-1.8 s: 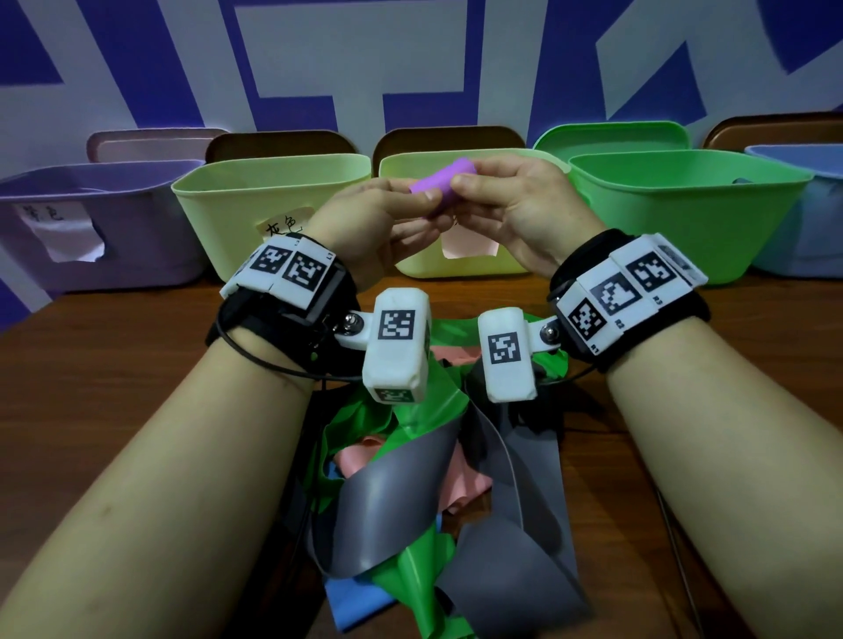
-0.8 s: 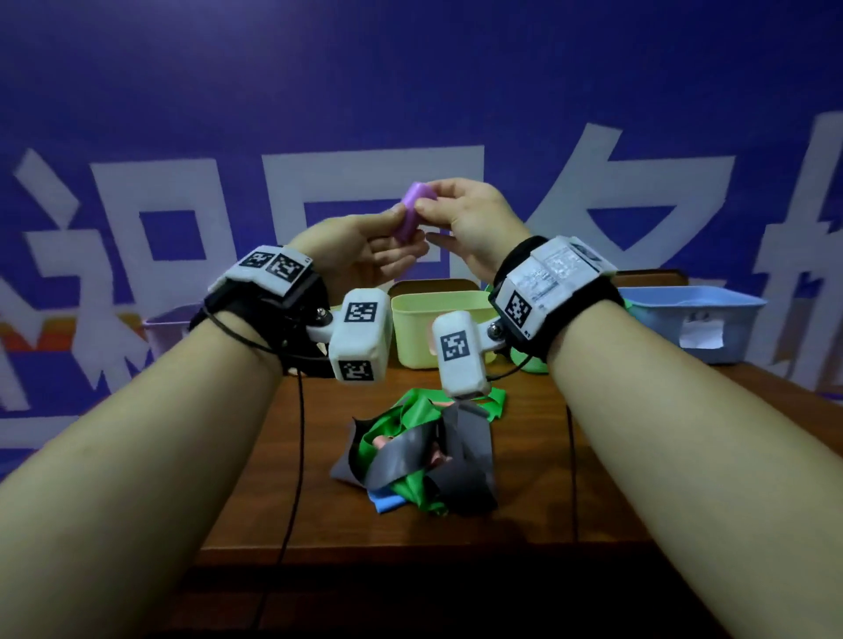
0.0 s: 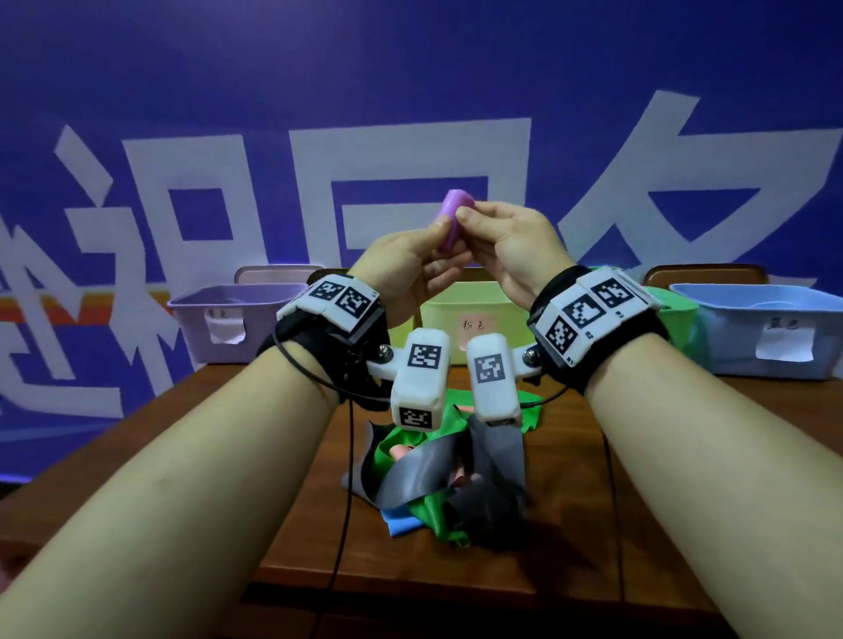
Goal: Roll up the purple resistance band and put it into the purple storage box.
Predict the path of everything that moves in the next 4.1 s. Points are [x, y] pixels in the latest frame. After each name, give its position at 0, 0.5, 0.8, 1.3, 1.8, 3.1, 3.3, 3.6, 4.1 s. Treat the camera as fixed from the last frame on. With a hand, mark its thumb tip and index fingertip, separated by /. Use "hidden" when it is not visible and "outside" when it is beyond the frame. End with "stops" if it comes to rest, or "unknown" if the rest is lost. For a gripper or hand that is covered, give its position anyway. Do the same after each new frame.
purple resistance band: [453, 215] [285, 248] [245, 198] [217, 188] [232, 253] [249, 329] [250, 333] [250, 332] [261, 331]
left hand: [446, 219]/[464, 236] [283, 249]/[293, 257] [235, 189]/[250, 199] [207, 184]/[205, 185] [220, 253]/[213, 240] [244, 299]/[242, 296] [245, 299]/[244, 299] [246, 300]/[245, 301] [243, 281]/[240, 279]
right hand: [456, 217]/[449, 214] [286, 249]/[285, 249] [241, 195]/[238, 194] [210, 179]/[205, 177] [229, 247]/[226, 234] [259, 319]/[254, 319] [260, 321]/[256, 326] [259, 321]/[254, 323] [254, 293]/[252, 293]

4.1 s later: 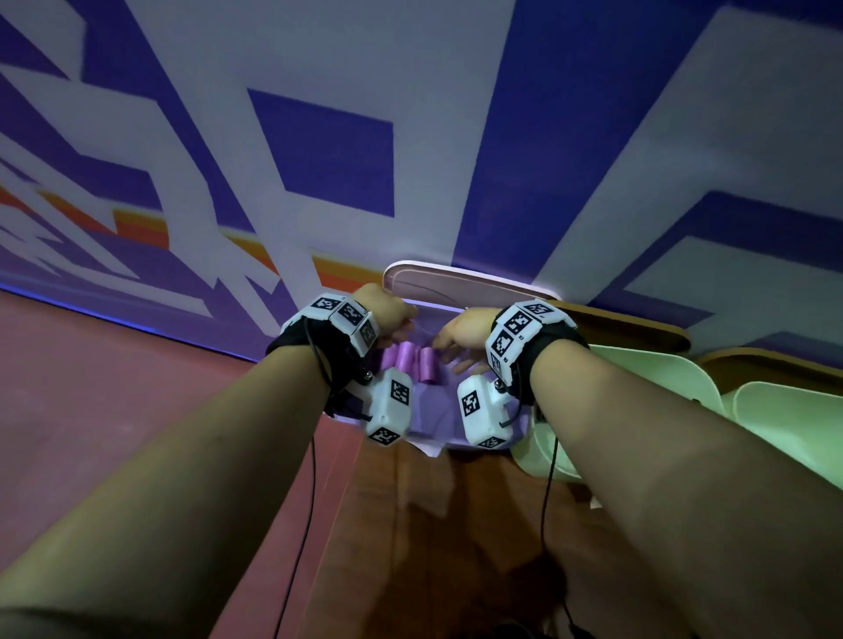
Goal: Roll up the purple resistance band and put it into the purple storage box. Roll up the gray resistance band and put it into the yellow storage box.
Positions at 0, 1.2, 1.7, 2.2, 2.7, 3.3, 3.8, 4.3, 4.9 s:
left hand: [415, 312]/[414, 319] outside outside outside outside outside outside outside outside
right hand: [438, 349]/[437, 353] outside outside outside outside outside outside outside outside

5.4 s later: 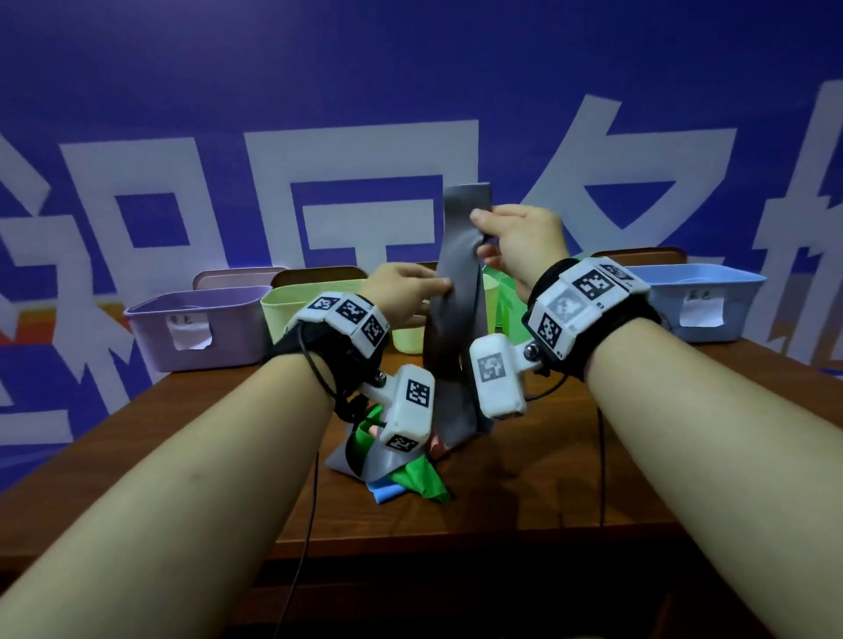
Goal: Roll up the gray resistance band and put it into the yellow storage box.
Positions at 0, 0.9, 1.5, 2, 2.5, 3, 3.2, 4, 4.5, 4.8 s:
gray resistance band: [458, 310] [463, 300] [457, 348] [484, 304] [485, 337] [508, 336] [508, 290] [492, 423] [478, 415] [475, 402]
left hand: [449, 282]/[448, 284] [447, 300]/[433, 296] [430, 214]/[436, 226] [456, 378]/[464, 374] [421, 363]/[420, 362] [435, 339]/[431, 346] [448, 258]/[440, 262] [473, 305]/[474, 308] [465, 312]/[465, 315] [458, 304]/[460, 308]
right hand: [470, 215]/[473, 218] [486, 227]/[482, 233] [458, 215]/[472, 238] [529, 208]/[532, 234] [565, 263]/[572, 282] [548, 237]/[541, 239] [521, 216]/[512, 218] [491, 307]/[487, 309] [474, 314]/[471, 315] [467, 305]/[463, 308]

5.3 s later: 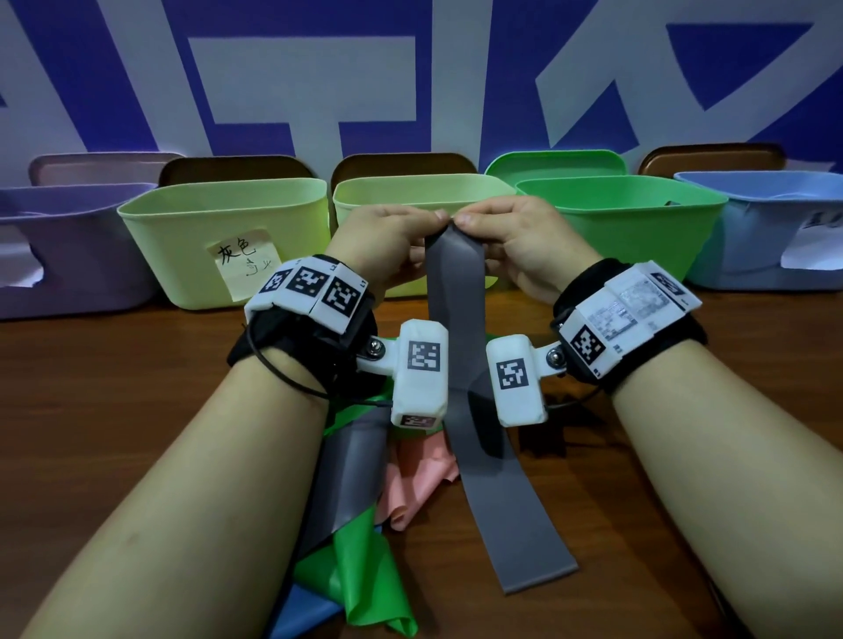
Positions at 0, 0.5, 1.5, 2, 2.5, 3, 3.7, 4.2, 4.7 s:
gray resistance band: [470, 395] [469, 391] [472, 388] [470, 380] [473, 379] [471, 371] [470, 355] [473, 342] [463, 319]
left hand: [446, 216]/[447, 228] [447, 217]/[452, 218] [462, 221]/[462, 212] [450, 217]/[459, 211] [450, 223]/[462, 209] [447, 234]/[462, 209] [451, 222]/[456, 210] [460, 207]/[465, 215] [438, 207]/[444, 188]
right hand: [454, 221]/[450, 224] [457, 219]/[447, 216] [464, 224]/[464, 209] [462, 221]/[459, 208] [463, 217]/[471, 213] [460, 215]/[468, 210] [463, 209]/[459, 203] [464, 216]/[464, 207] [464, 197]/[453, 206]

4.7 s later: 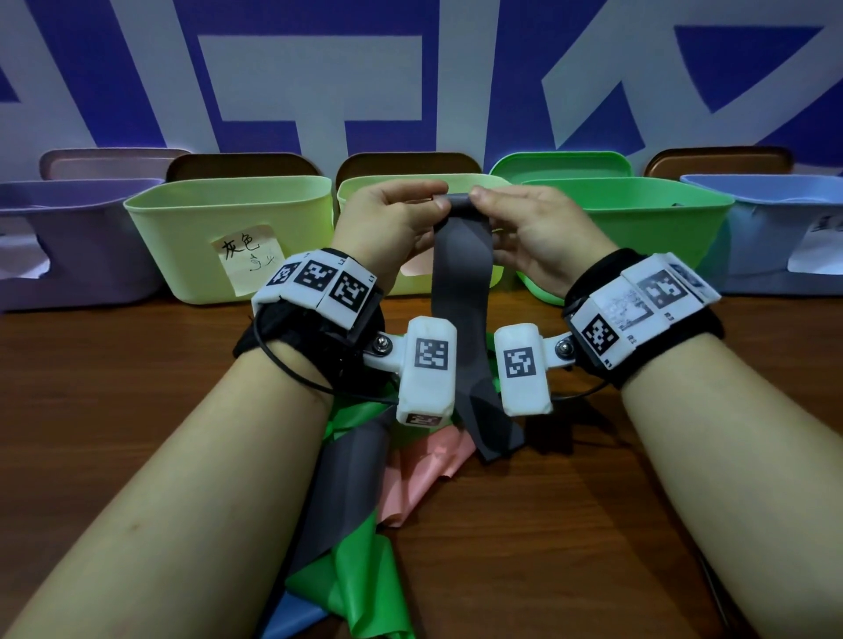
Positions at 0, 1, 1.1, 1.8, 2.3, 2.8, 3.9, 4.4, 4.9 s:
gray resistance band: [465, 316] [470, 297] [465, 293] [447, 276] [409, 245] [392, 244] [446, 245] [455, 248] [458, 249]
left hand: [442, 202]/[448, 184] [465, 226]/[456, 183] [459, 217]/[455, 185] [411, 154]/[423, 168] [341, 149]/[345, 141] [300, 157]/[305, 149] [441, 189]/[447, 171] [440, 181]/[450, 173] [442, 163]/[456, 177]
right hand: [468, 193]/[456, 202] [478, 172]/[466, 183] [474, 173]/[461, 184] [440, 247]/[448, 241] [445, 303]/[432, 289] [451, 316]/[428, 304] [458, 168]/[451, 183] [459, 186]/[461, 160] [459, 184]/[453, 163]

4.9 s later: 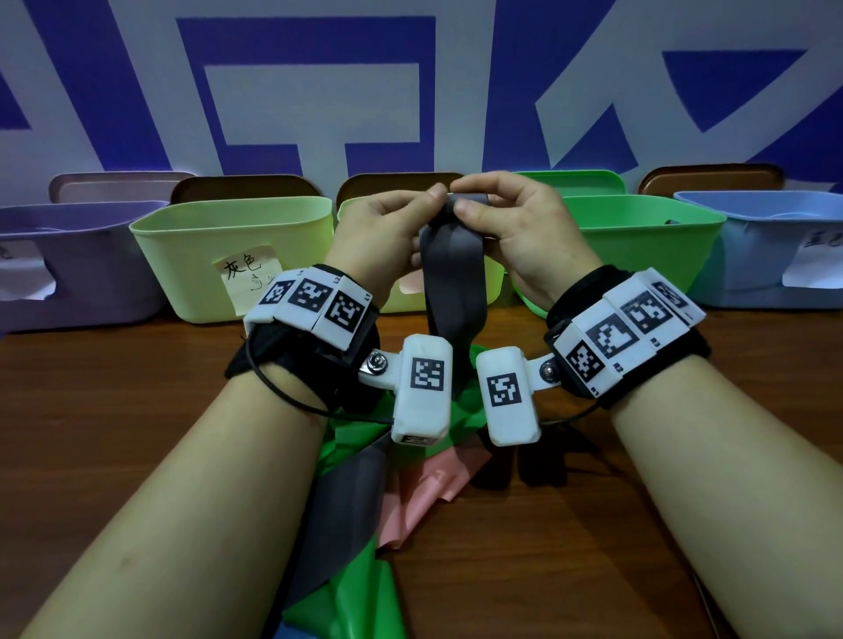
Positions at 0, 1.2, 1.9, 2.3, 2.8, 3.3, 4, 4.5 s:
gray resistance band: [454, 270] [445, 260] [460, 270] [454, 267] [450, 267] [440, 255] [453, 261] [443, 251]
left hand: [439, 188]/[452, 201] [438, 191]/[452, 209] [442, 213]/[450, 207] [445, 226]/[436, 197] [447, 197]/[449, 229] [433, 208]/[443, 209] [440, 211]/[450, 236] [427, 206]/[446, 218]
right hand: [455, 207]/[449, 188] [456, 211]/[449, 190] [455, 176]/[468, 175] [450, 196]/[436, 213] [451, 226]/[452, 185] [466, 208]/[460, 214] [461, 211]/[442, 211] [459, 209]/[454, 201]

